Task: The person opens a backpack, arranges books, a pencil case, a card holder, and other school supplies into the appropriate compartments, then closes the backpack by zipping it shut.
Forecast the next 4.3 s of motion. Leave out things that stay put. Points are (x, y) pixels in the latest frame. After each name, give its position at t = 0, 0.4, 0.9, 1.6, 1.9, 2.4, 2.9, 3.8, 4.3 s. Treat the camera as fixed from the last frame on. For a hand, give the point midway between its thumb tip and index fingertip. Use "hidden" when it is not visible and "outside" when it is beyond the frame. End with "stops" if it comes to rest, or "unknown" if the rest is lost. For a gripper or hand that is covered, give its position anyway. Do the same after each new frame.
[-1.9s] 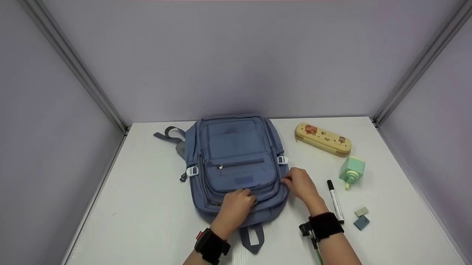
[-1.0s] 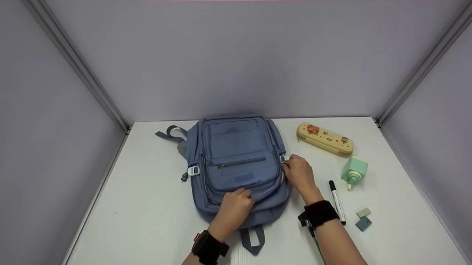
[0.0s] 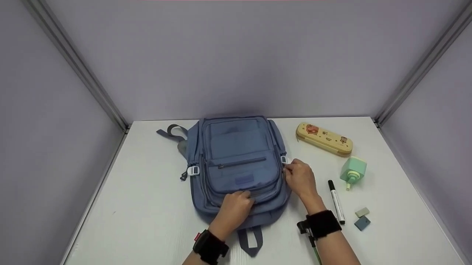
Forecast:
blue backpack: (239, 170) (238, 170) (239, 171) (240, 172) (240, 173) (240, 174) (240, 174) (243, 176) (244, 179)
left hand: (250, 201) (250, 203) (250, 204) (248, 200) (246, 198) (250, 191) (249, 187) (220, 175) (222, 166)
right hand: (284, 169) (285, 171) (284, 159) (282, 148) (282, 147) (273, 152) (256, 183) (272, 161) (266, 143)

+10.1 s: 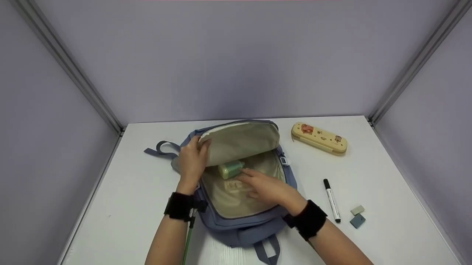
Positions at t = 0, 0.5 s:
right hand: (240, 187) (289, 154)

